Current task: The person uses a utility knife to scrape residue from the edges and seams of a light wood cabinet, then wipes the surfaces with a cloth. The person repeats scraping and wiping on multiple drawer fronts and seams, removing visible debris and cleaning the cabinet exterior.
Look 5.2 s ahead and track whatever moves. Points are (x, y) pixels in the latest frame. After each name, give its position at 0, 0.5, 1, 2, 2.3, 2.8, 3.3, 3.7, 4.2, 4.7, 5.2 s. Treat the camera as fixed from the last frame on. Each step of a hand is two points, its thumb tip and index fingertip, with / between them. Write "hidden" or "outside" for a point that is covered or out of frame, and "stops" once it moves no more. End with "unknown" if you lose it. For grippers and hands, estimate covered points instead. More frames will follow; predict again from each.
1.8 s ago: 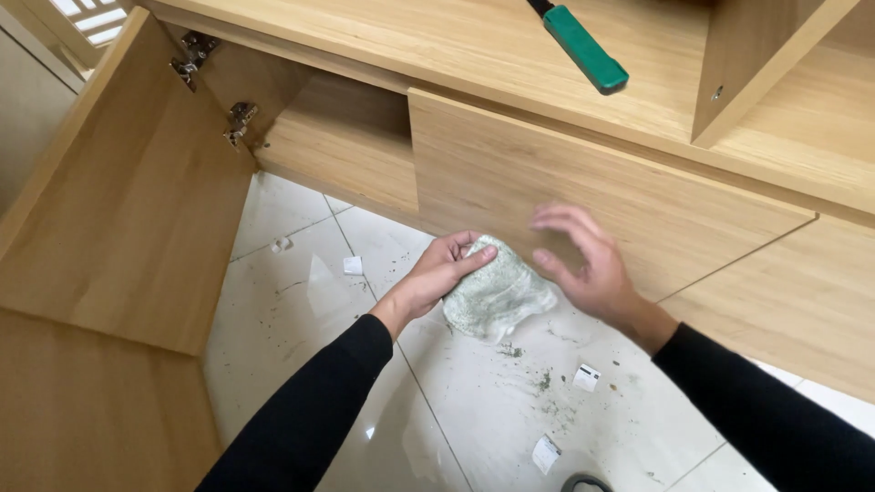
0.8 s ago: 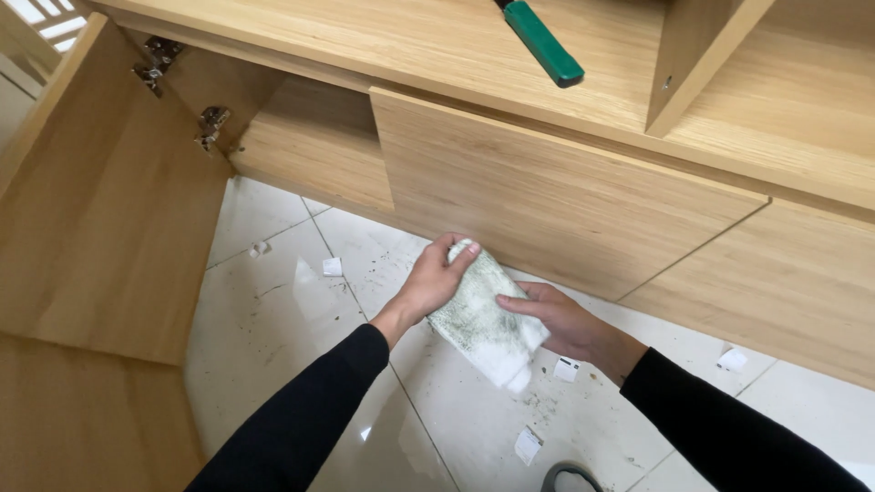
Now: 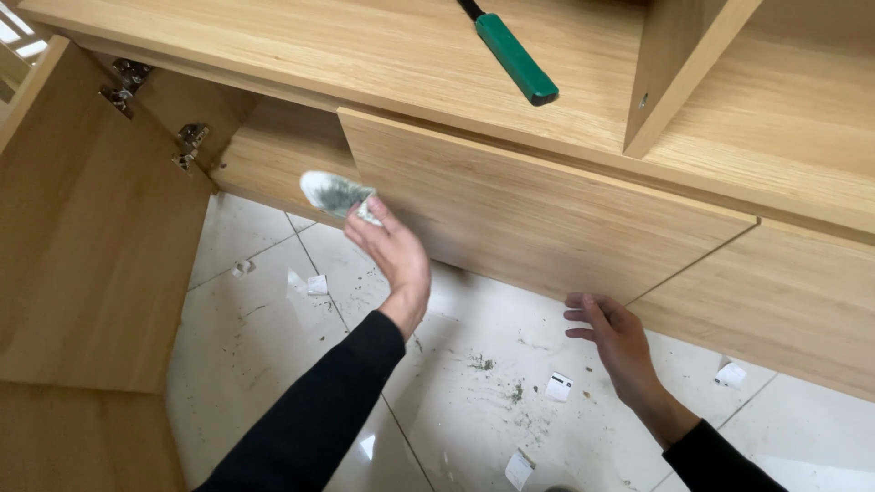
green utility knife: (500, 41) (500, 41) (500, 41) (500, 41) (500, 41) (500, 41) (500, 41) (455, 115) (524, 324) (547, 304) (540, 299)
stained white cloth: (340, 197) (410, 201) (401, 190) (481, 279) (538, 295) (456, 278) (356, 289) (254, 323) (218, 331) (241, 319) (249, 323)
left hand: (376, 198)/(364, 203) (461, 196)/(410, 203) (463, 195)/(407, 196) (461, 254)/(463, 258) (504, 269)/(526, 264) (427, 240)/(418, 256) (361, 240)/(353, 256) (268, 271)/(255, 269) (215, 277)/(202, 293) (241, 265)/(223, 273) (257, 275)/(237, 280)
right hand: (586, 293)/(572, 298) (581, 325)/(565, 332) (566, 347)/(555, 355) (557, 369)/(547, 373) (555, 371)/(546, 373) (491, 294)/(491, 301) (495, 96)/(509, 80) (512, 146)/(497, 129) (546, 338)/(553, 359) (563, 320)/(576, 332) (557, 314)/(570, 327)

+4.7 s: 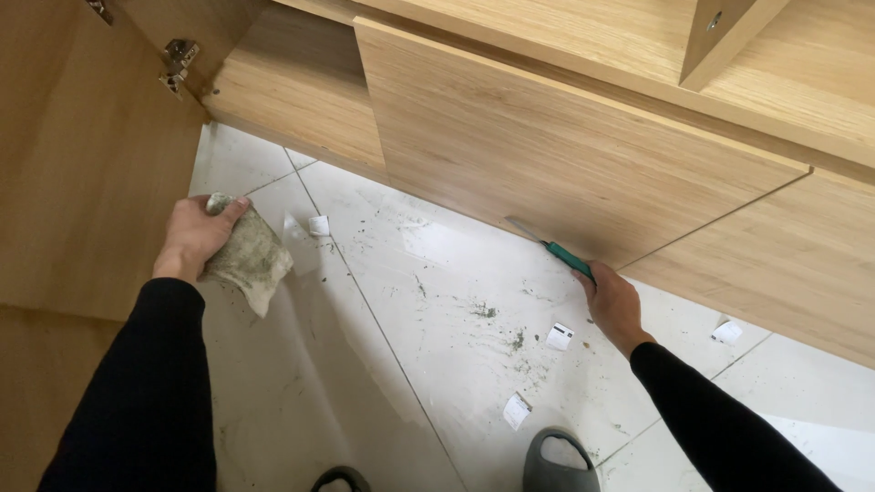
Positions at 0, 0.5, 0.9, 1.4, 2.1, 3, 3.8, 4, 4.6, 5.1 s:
green utility knife: (562, 254) (555, 249) (542, 256) (557, 246) (561, 249) (560, 253) (563, 247) (560, 247) (555, 259) (558, 249)
stained white cloth: (249, 254) (256, 259) (258, 256) (256, 261) (261, 261) (259, 263) (262, 261) (263, 263) (273, 260) (263, 262)
left hand: (249, 197)/(228, 206) (264, 209)/(242, 213) (263, 206)/(245, 210) (260, 211)/(242, 212) (268, 207)/(246, 212) (263, 210)/(243, 214) (273, 211)/(247, 214) (274, 211)/(248, 214) (279, 204)/(254, 204) (270, 209)/(245, 209)

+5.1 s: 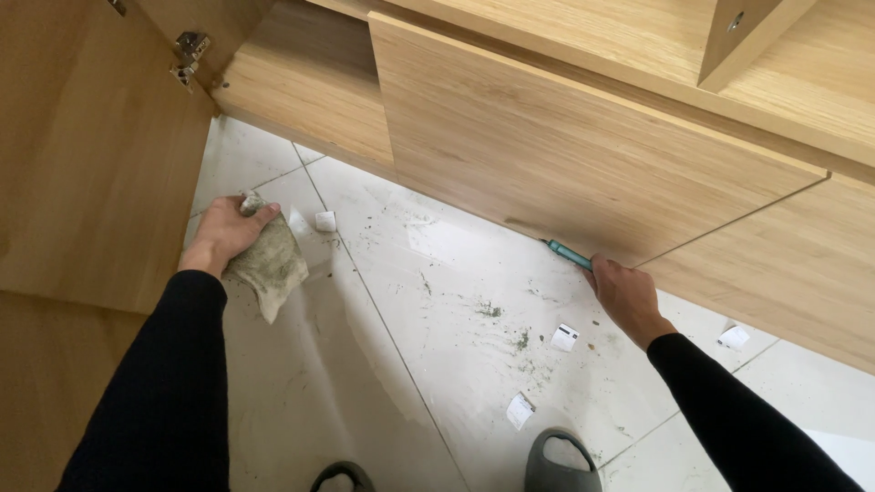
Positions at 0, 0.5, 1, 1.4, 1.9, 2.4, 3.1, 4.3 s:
right hand: (585, 273)/(599, 277) (591, 270)/(606, 275) (583, 275)/(597, 281) (586, 268)/(600, 274) (585, 270)/(600, 279) (588, 269)/(604, 275) (581, 269)/(583, 270) (535, 241)/(547, 261)

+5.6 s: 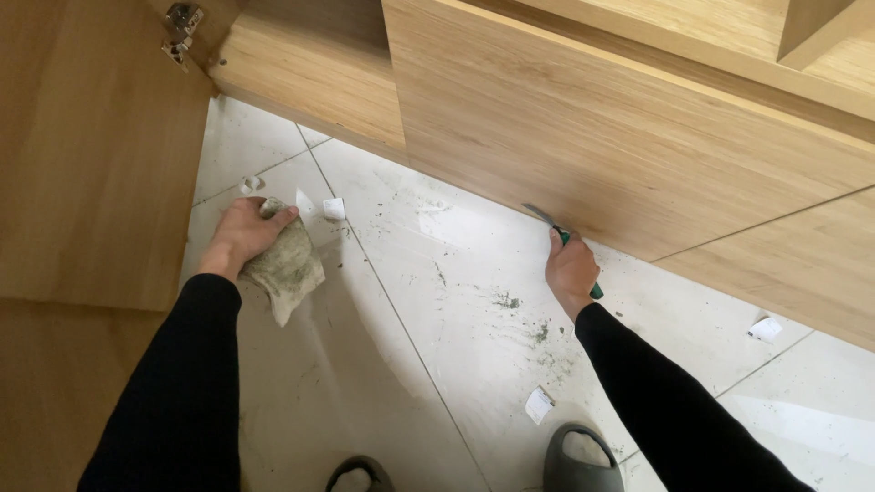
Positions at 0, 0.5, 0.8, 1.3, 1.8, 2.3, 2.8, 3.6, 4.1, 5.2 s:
green utility knife: (565, 239) (568, 261) (582, 242) (583, 243) (589, 251) (576, 258) (554, 255) (551, 257) (552, 254) outside
stained white cloth: (284, 261) (271, 267) (277, 262) (274, 265) (279, 262) (277, 264) (274, 268) (274, 263) (275, 266) (338, 243)
left hand: (292, 209)/(267, 208) (281, 215)/(254, 211) (286, 210)/(260, 207) (283, 211)/(260, 209) (289, 209)/(265, 205) (293, 213)/(267, 210) (286, 214)/(261, 210) (293, 213)/(268, 208) (291, 214)/(269, 210) (368, 199)/(340, 176)
right hand: (554, 230)/(561, 248) (551, 253)/(567, 269) (560, 235)/(579, 240) (561, 237)/(579, 241) (567, 242)/(581, 255) (541, 254)/(540, 223) (525, 257)/(524, 217) (528, 259)/(525, 218) (533, 259)/(524, 216) outside

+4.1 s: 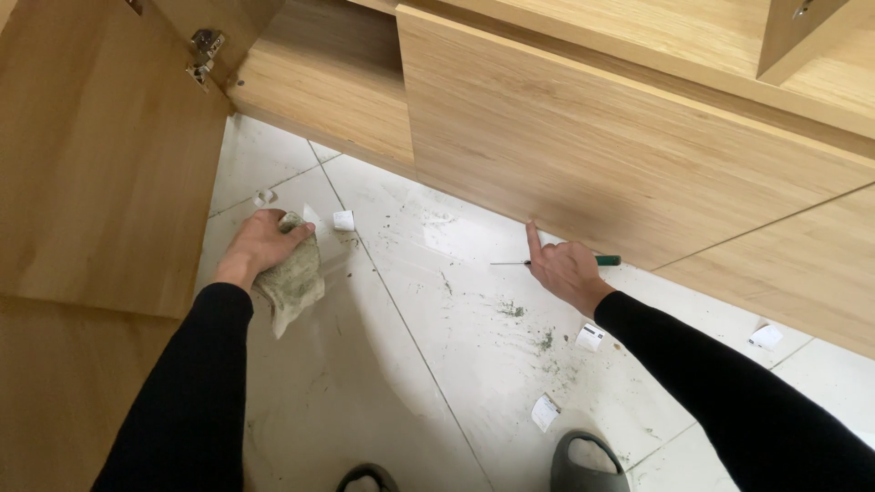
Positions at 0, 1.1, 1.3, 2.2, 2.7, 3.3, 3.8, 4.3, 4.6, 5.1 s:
green utility knife: (558, 261) outside outside (672, 19) stops
stained white cloth: (290, 273) (352, 251) (394, 257) (509, 287) (512, 243) (536, 261) (553, 284) (623, 316) (624, 331) (612, 333)
left hand: (307, 223)/(284, 220) (381, 208)/(354, 187) (426, 220)/(406, 197) (496, 233)/(478, 235) (516, 196)/(504, 194) (510, 227)/(501, 228) (521, 258)/(511, 250) (524, 229)/(527, 229) (527, 219)/(527, 229) (532, 222)/(534, 232)
right hand: (538, 267)/(530, 226) (540, 18)/outside outside (545, 285)/(525, 278) (551, 246)/(540, 250) (591, 243)/(560, 234) (608, 278)/(600, 278) (657, 289)/(642, 288) (656, 304)/(645, 300) (640, 306)/(629, 300)

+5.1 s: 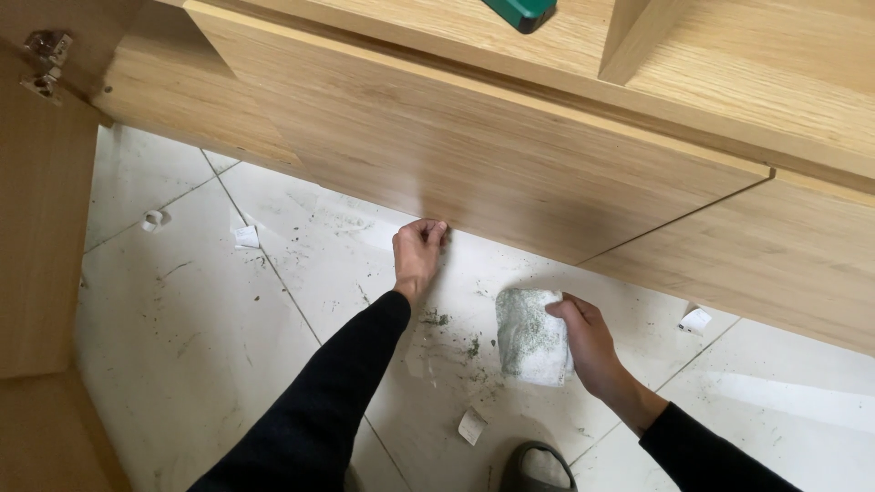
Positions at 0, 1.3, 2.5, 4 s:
stained white cloth: (533, 336) (513, 341) (514, 349) (562, 137)
left hand: (444, 224)/(449, 234) (420, 242)/(422, 237) (444, 240)/(438, 246) (570, 210)/(604, 167)
right hand: (557, 307)/(552, 297) (524, 313)/(514, 304) (528, 329)/(516, 327) (525, 286)/(515, 296)

